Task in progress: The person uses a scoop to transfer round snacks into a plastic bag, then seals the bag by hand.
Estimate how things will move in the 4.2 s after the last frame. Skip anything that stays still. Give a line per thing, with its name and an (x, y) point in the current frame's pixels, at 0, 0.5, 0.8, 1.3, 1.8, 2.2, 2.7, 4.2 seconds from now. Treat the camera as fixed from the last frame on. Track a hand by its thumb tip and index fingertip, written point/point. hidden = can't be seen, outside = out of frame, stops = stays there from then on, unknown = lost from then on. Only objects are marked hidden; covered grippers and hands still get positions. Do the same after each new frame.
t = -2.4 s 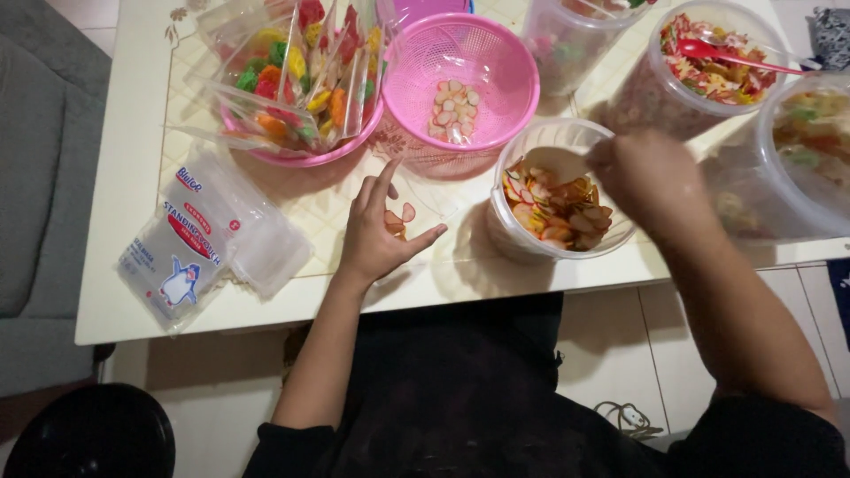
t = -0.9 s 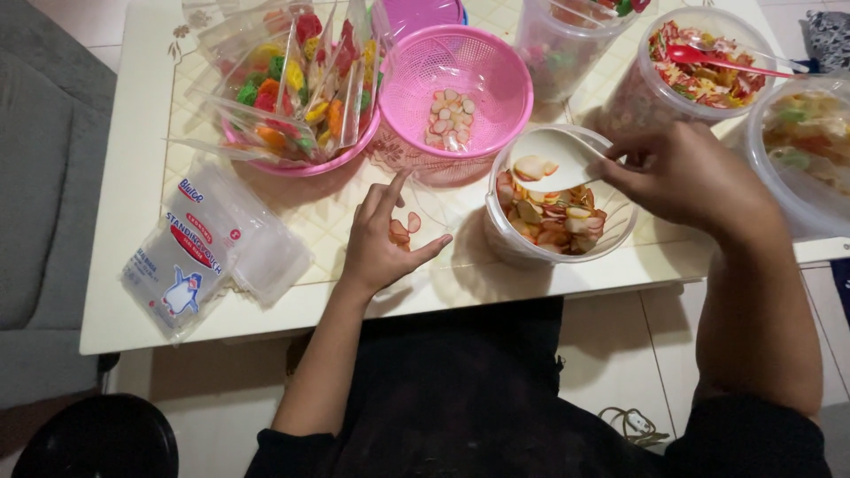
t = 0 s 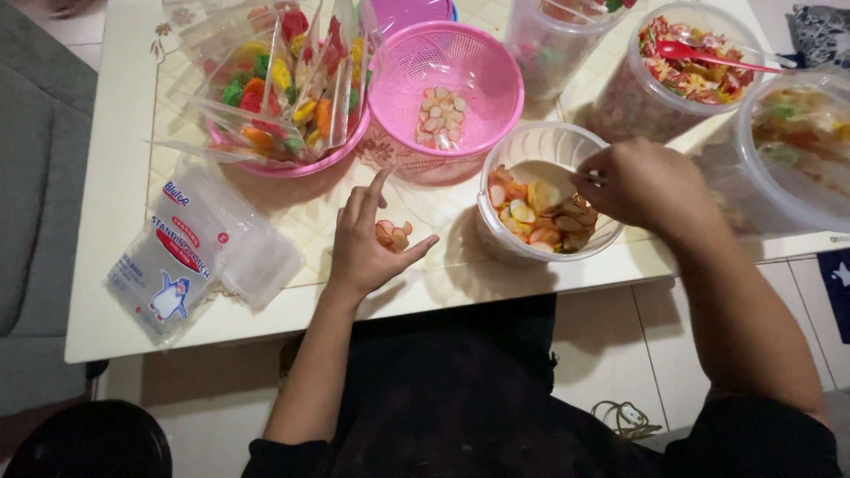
white plastic scoop: (563, 181) (569, 168) (561, 181) (563, 185) (563, 185) (572, 149) (548, 137) (483, 181)
small clear plastic bag of round snacks: (393, 236) (395, 235) (396, 235) (396, 235) (398, 236) (401, 235) (405, 236) (413, 238)
left hand: (433, 240)/(389, 166) (435, 239)/(390, 165) (436, 241)/(391, 167) (437, 240)/(392, 168) (437, 241)/(394, 169) (442, 241)/(401, 163) (449, 245)/(402, 168) (454, 248)/(410, 170)
right hand: (580, 182)/(579, 186) (585, 175)/(592, 171) (575, 176)/(583, 185) (573, 186)/(581, 185) (570, 185)/(581, 192) (587, 156)/(598, 167) (572, 143)/(567, 135) (512, 183)/(519, 196)

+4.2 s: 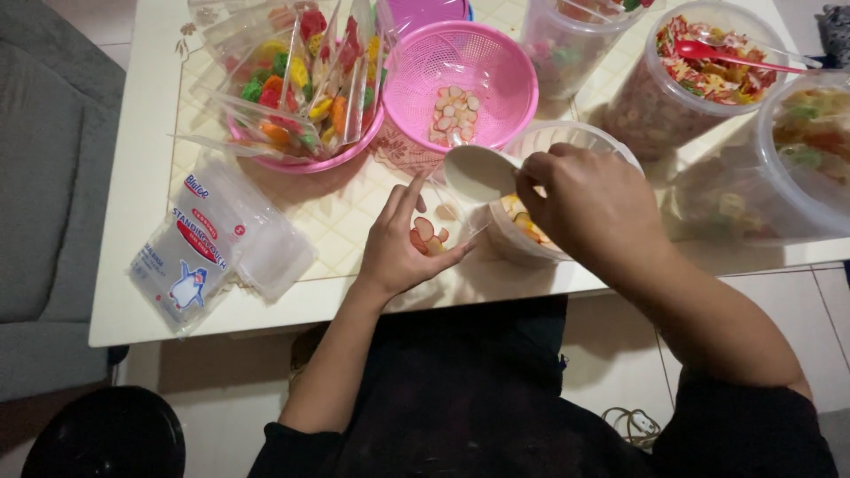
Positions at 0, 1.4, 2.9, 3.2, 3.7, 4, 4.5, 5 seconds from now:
white plastic scoop: (505, 177) (596, 154) (610, 166) stops
small clear plastic bag of round snacks: (429, 235) (426, 232) (432, 230) (432, 233) (425, 215) stops
clear plastic bucket of round snacks: (555, 199) (555, 199) (595, 188) (628, 181) stops
left hand: (469, 247)/(428, 168) (466, 244)/(424, 168) (418, 208)/(411, 194) (414, 206)/(413, 191) (424, 187)/(422, 189) (433, 223)/(429, 212) (432, 207)/(422, 219) (431, 210)/(421, 233)
right hand: (530, 182)/(536, 196) (612, 163)/(620, 165) (547, 233)/(562, 232) (580, 215)/(604, 184) (423, 238)/(437, 238) (420, 239)/(422, 239) (419, 233)/(435, 240) (417, 232)/(437, 242)

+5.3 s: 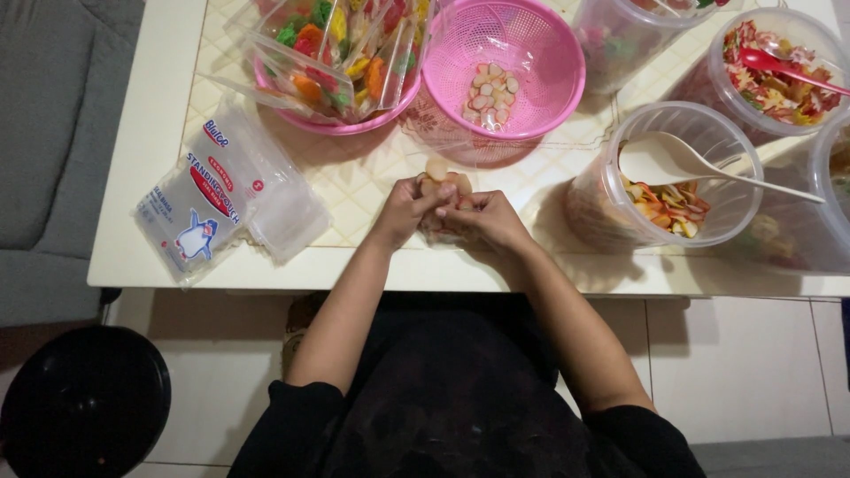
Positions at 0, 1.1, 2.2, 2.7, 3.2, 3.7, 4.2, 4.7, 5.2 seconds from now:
small clear plastic bag of round snacks: (446, 197) (466, 198) (473, 183) (466, 177) (446, 174) (444, 153) (411, 178) (422, 167) (423, 190)
left hand: (458, 189)/(438, 201) (457, 191)/(456, 191) (449, 178)/(449, 185) (438, 165)/(434, 179) (418, 158)/(417, 166) (396, 151)/(404, 147) (427, 167)/(424, 165) (409, 195)/(415, 150) (413, 173)/(412, 171)
right hand: (433, 217)/(453, 224) (456, 192)/(458, 197) (466, 177)/(486, 186) (464, 177)/(489, 188) (495, 173)/(491, 170) (487, 175)/(487, 174) (443, 208)/(448, 205) (471, 208)/(459, 209) (475, 204)/(467, 188)

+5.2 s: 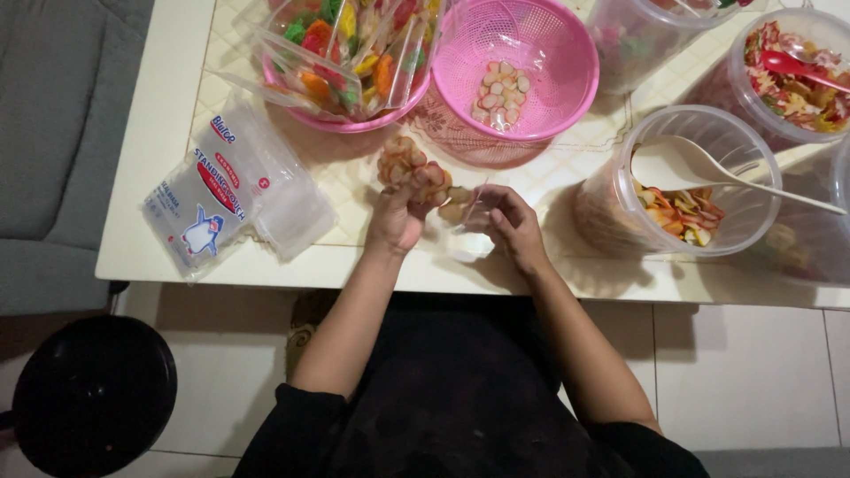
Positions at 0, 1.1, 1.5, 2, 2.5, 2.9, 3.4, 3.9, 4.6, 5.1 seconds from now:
small clear plastic bag of round snacks: (433, 190) (451, 187) (450, 185) (450, 187) (447, 196) (445, 187) (446, 183) (446, 192) (446, 193) (449, 187)
left hand: (424, 173)/(422, 170) (439, 181)/(429, 182) (424, 165)/(423, 185) (440, 171)/(430, 176) (424, 167)/(436, 159) (423, 171)/(426, 166) (421, 171)/(424, 163) (425, 176)/(412, 179) (420, 172)/(420, 168) (434, 180)/(423, 169)
right hand: (486, 206)/(477, 189) (491, 181)/(492, 184) (493, 183)/(492, 187) (486, 181)/(487, 184) (486, 187)/(487, 190) (487, 185)/(486, 189) (488, 185)/(488, 188) (497, 177)/(498, 174) (494, 182)/(496, 180) (498, 198)/(504, 182)

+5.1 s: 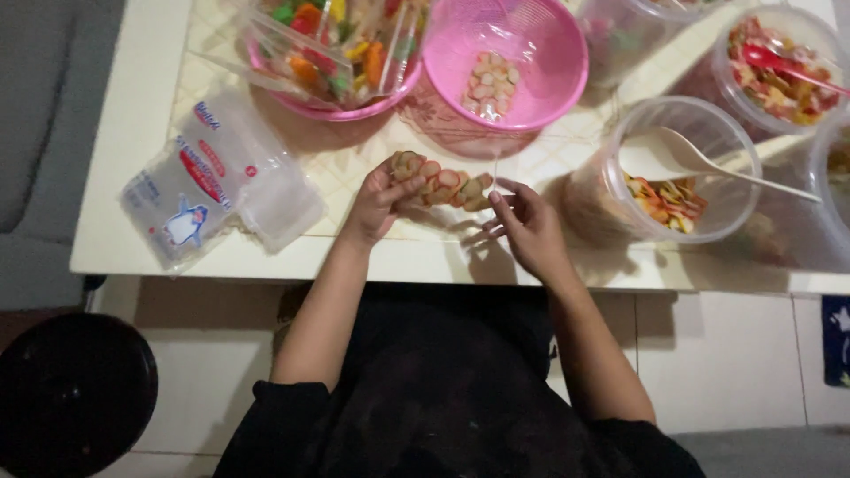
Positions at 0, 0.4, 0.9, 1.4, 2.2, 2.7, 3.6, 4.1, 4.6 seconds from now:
white plastic scoop: (688, 159) (688, 159) (688, 159) (696, 167) (698, 182) (667, 194) (707, 163) (589, 185) (734, 156)
small clear plastic bag of round snacks: (442, 185) (448, 209) (447, 203) (461, 207) (459, 214) (465, 208) (466, 201) (482, 205) (467, 197)
left hand: (427, 178)/(416, 166) (480, 243)/(471, 154) (491, 231)/(474, 167) (497, 229)/(478, 155) (499, 238)/(473, 182) (502, 234)/(479, 173) (503, 231)/(490, 158) (527, 237)/(508, 153) (506, 228)/(484, 150)
right hand: (491, 195)/(496, 180) (484, 215)/(478, 198) (651, 187)/(656, 167) (703, 180)/(721, 182) (726, 193)/(726, 213) (686, 210)/(678, 221) (726, 183)/(730, 197) (608, 207)/(619, 210) (757, 181)/(759, 188)

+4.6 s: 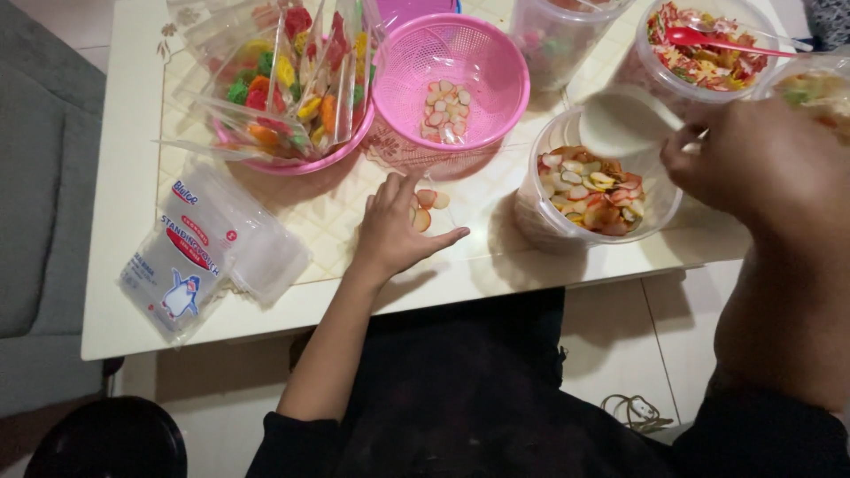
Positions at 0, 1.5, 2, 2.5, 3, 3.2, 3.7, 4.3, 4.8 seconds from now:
white plastic scoop: (651, 125) (606, 178) (613, 176) (602, 177) (606, 179) (613, 175) (620, 166) (567, 164) (629, 170)
right hand: (678, 143)/(686, 149) (622, 184)/(634, 193) (628, 185)/(646, 202) (621, 189)/(636, 202) (618, 186)/(662, 202) (625, 183)/(635, 200) (633, 175)/(649, 193) (579, 188)/(593, 189) (646, 178)/(647, 180)

